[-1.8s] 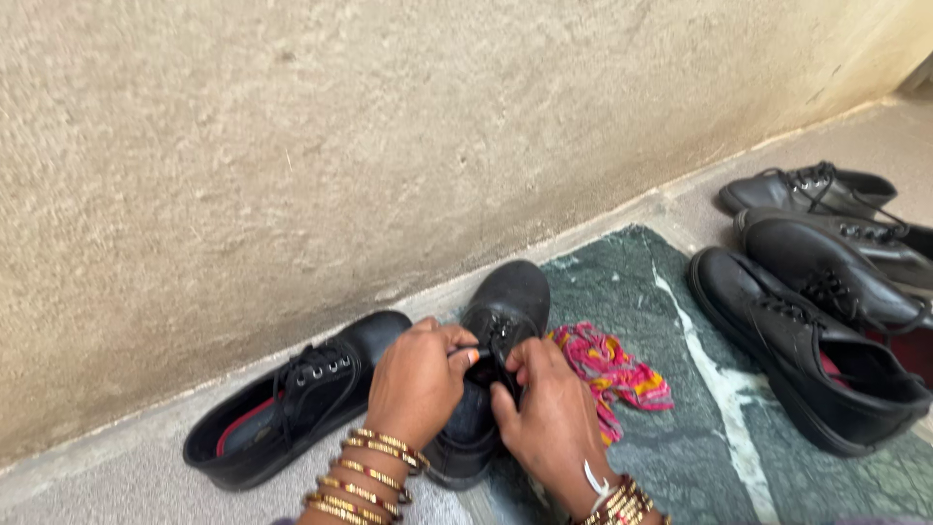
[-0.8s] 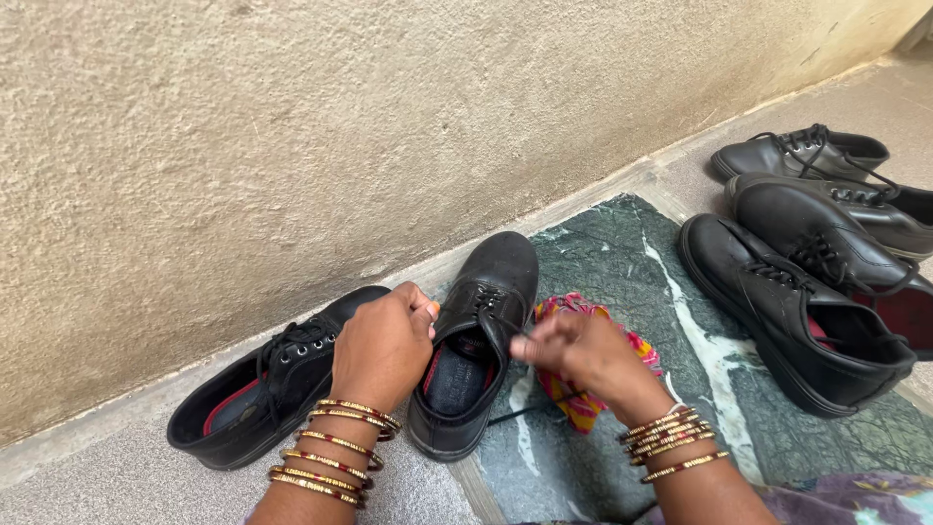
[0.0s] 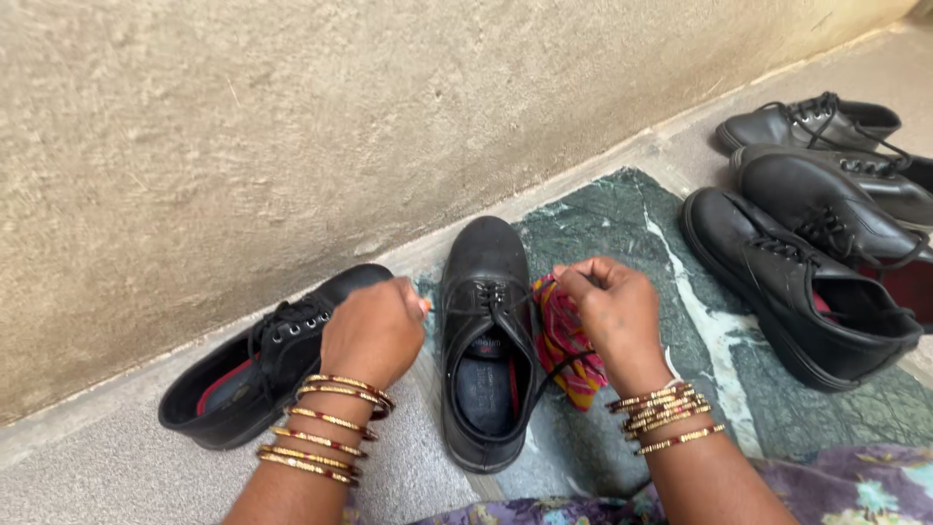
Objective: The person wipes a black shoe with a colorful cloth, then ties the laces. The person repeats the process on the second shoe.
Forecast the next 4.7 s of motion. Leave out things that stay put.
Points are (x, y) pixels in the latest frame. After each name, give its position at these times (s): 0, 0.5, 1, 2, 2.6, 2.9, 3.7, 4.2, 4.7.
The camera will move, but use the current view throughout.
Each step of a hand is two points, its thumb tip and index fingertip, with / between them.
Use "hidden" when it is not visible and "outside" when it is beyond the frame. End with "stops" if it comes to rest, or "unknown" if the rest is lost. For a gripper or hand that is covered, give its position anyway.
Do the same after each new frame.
black lace-up shoe: (487, 338) (484, 332) (471, 315) (469, 308) (461, 309) (463, 328) stops
left hand: (424, 292)/(411, 306) (452, 301)/(437, 306) (434, 292)/(427, 292) (416, 297)/(416, 295) (466, 307)/(464, 321) (453, 307)/(462, 315) (461, 303)/(456, 314) (459, 312)/(461, 299) (466, 329)/(471, 311)
right hand: (559, 272)/(562, 288) (543, 292)/(545, 299) (538, 292)/(539, 295) (542, 292)/(546, 307) (462, 347)/(450, 343) (484, 324)/(479, 306) (475, 325)/(478, 313) (486, 313)/(480, 302) (486, 308)/(492, 305)

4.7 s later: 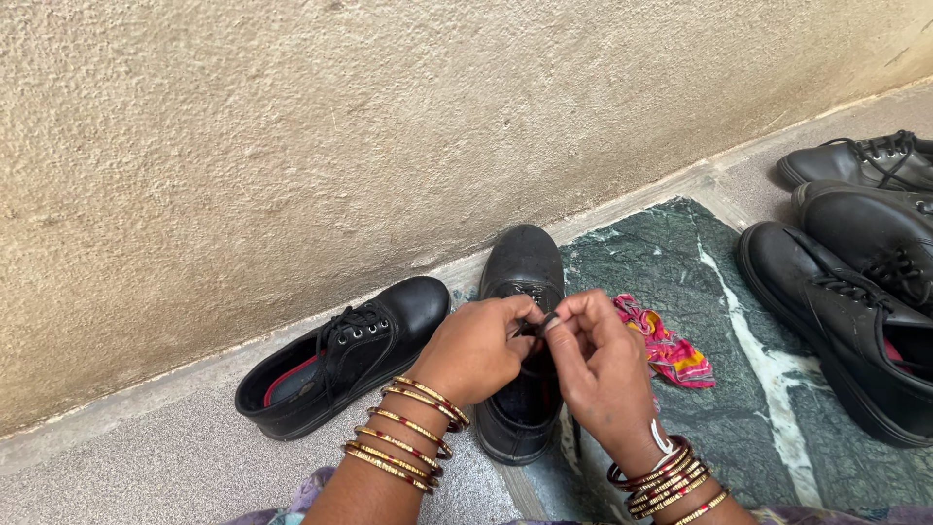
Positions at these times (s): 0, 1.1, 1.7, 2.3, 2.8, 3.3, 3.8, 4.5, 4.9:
left hand: (530, 345)/(535, 327) (528, 334)/(520, 326) (536, 345)/(525, 330) (532, 339)/(522, 330) (533, 334)/(522, 331) (532, 333)/(523, 324) (536, 338)/(524, 329) (523, 318)/(520, 320) (531, 317)/(518, 325)
right hand: (553, 325)/(557, 323) (573, 302)/(552, 305) (601, 293)/(589, 259) (633, 286)/(663, 234) (561, 323)/(558, 287) (540, 340)/(541, 297) (541, 340)/(539, 298) (539, 336)/(549, 321) (542, 336)/(548, 343)

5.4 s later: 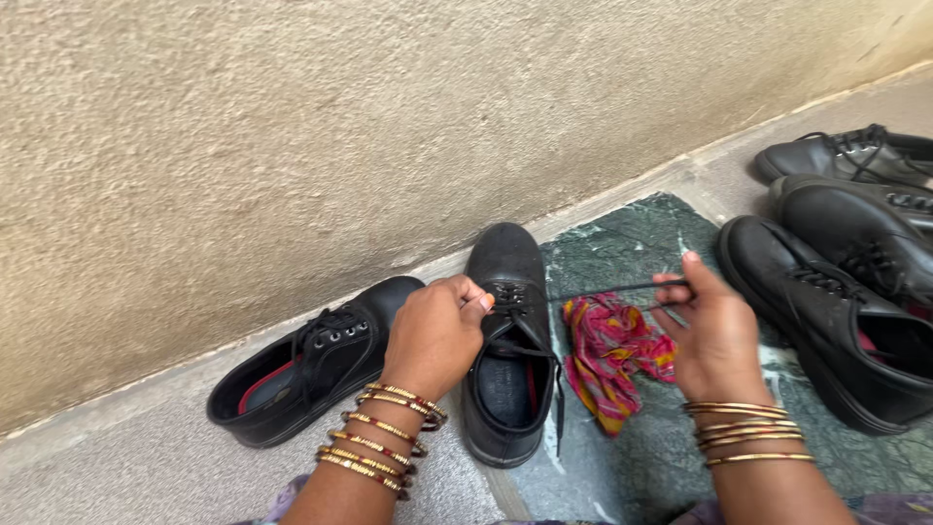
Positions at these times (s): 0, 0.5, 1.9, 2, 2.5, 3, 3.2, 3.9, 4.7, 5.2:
black lace-up shoe: (507, 343) (512, 342) (510, 341) (510, 341) (513, 341) (512, 342) (512, 342) (513, 339) (506, 370) (505, 375)
left hand: (489, 297)/(481, 307) (509, 302)/(501, 308) (499, 316)/(481, 321) (500, 319)/(483, 325) (499, 317)/(484, 322) (503, 314)/(486, 324) (504, 321)/(487, 331) (476, 317)/(462, 331) (500, 312)/(510, 319) (513, 341)/(521, 333)
right hand: (689, 252)/(673, 275) (517, 329)/(522, 299) (553, 325)/(559, 312) (547, 327)/(550, 302) (562, 325)/(558, 310) (567, 312)/(569, 316) (555, 318)/(562, 319) (558, 329)/(571, 342) (571, 311)/(549, 313) (544, 323)/(529, 313)

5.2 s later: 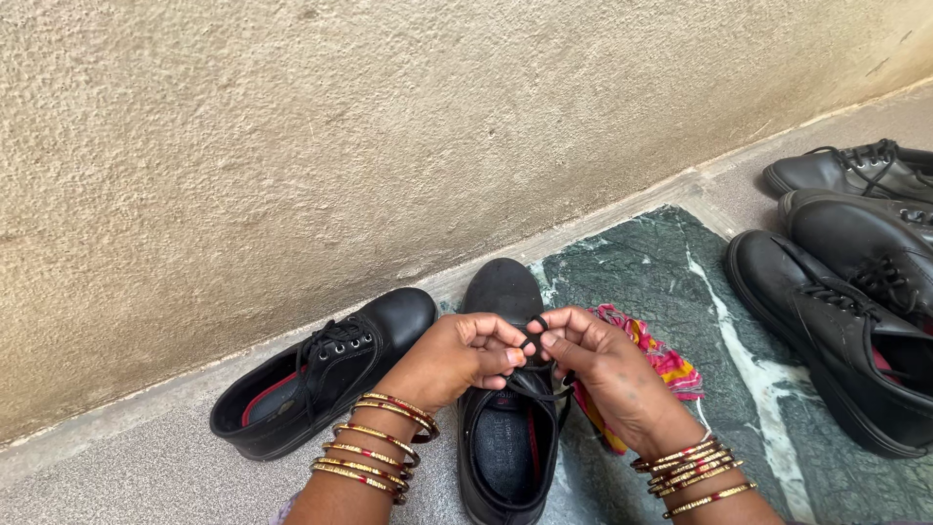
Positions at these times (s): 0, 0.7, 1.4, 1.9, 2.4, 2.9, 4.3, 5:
left hand: (515, 355)/(524, 348) (517, 355)/(518, 352) (516, 348)/(505, 346) (525, 368)/(502, 356) (516, 348)/(502, 339) (510, 360)/(504, 356) (508, 341)/(514, 339) (483, 333)/(490, 328)
right hand: (547, 338)/(532, 327) (536, 349)/(523, 340) (528, 359)/(512, 349) (532, 344)/(522, 345) (523, 373)/(505, 360) (521, 356)/(515, 374) (525, 358)/(532, 376) (538, 360)/(537, 376)

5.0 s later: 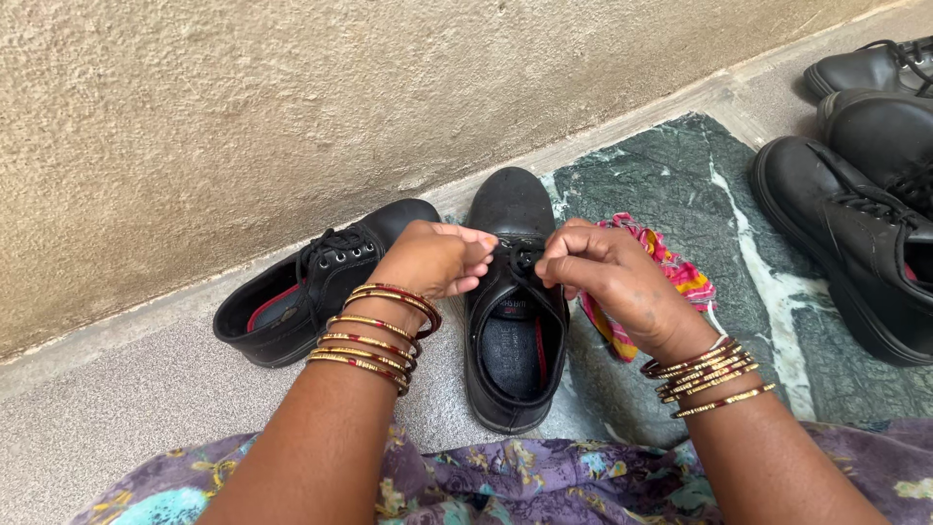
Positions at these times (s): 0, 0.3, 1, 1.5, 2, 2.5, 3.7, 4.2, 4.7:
black lace-up shoe: (515, 298) (515, 298) (514, 296) (510, 295) (520, 298) (519, 300) (544, 290) (514, 271) (504, 274)
pink and yellow patterned cloth: (659, 270) (659, 270) (659, 270) (659, 270) (659, 270) (624, 285) (625, 273) (682, 223) (575, 216)
left hand: (489, 247)/(496, 243) (498, 242)/(493, 247) (471, 241)/(462, 252) (478, 235)/(467, 248) (516, 221)/(499, 201) (545, 291)/(538, 251) (563, 376)/(498, 229) (471, 299)/(467, 193) (497, 345)/(464, 227)
right hand: (548, 269)/(545, 286) (540, 273)/(544, 289) (538, 269)/(539, 291) (543, 262)/(538, 288) (580, 221)/(569, 250) (601, 240)/(600, 247) (595, 214)/(610, 200) (778, 142)/(795, 159) (544, 262)/(550, 218)

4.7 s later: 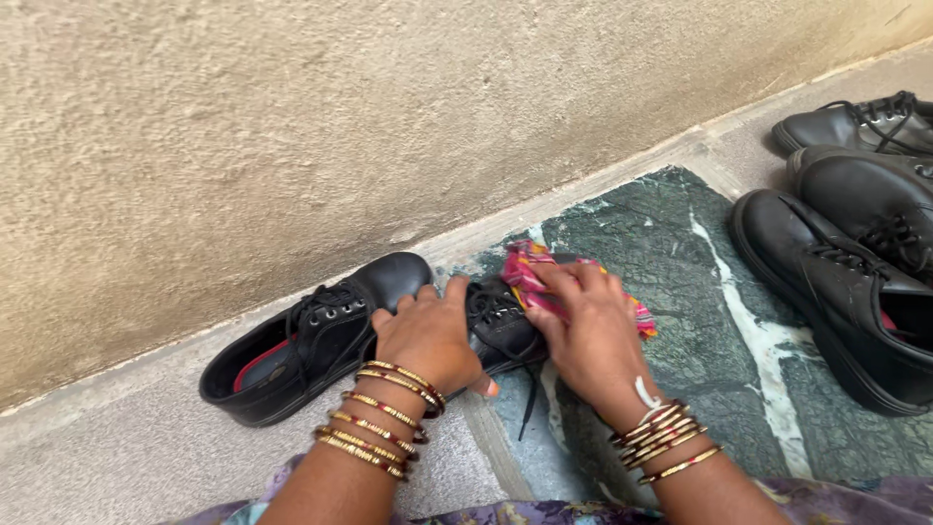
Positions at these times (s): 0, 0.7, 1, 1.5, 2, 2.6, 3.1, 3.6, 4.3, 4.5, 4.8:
pink and yellow patterned cloth: (561, 284) (642, 307) (631, 312) (631, 319) (632, 317) (642, 307) (559, 289) (611, 322) (573, 294) (610, 324) (568, 286)
left hand: (489, 400)/(457, 282) (513, 368)/(511, 294) (505, 363)/(529, 322) (513, 379)/(517, 336) (517, 338)/(502, 335) (457, 276)/(447, 246) (508, 328)/(495, 318) (410, 269)/(406, 260) (502, 389)/(466, 284) (500, 385)/(469, 284) (510, 361)/(484, 286)
right hand: (534, 316)/(539, 273) (702, 244)/(715, 246) (682, 248)/(690, 244) (676, 260)/(680, 261) (682, 257)/(686, 255) (707, 252)/(696, 254) (560, 295)/(580, 268) (643, 280)/(652, 257) (580, 299)/(601, 265) (625, 292)/(650, 281) (583, 272)/(579, 245)

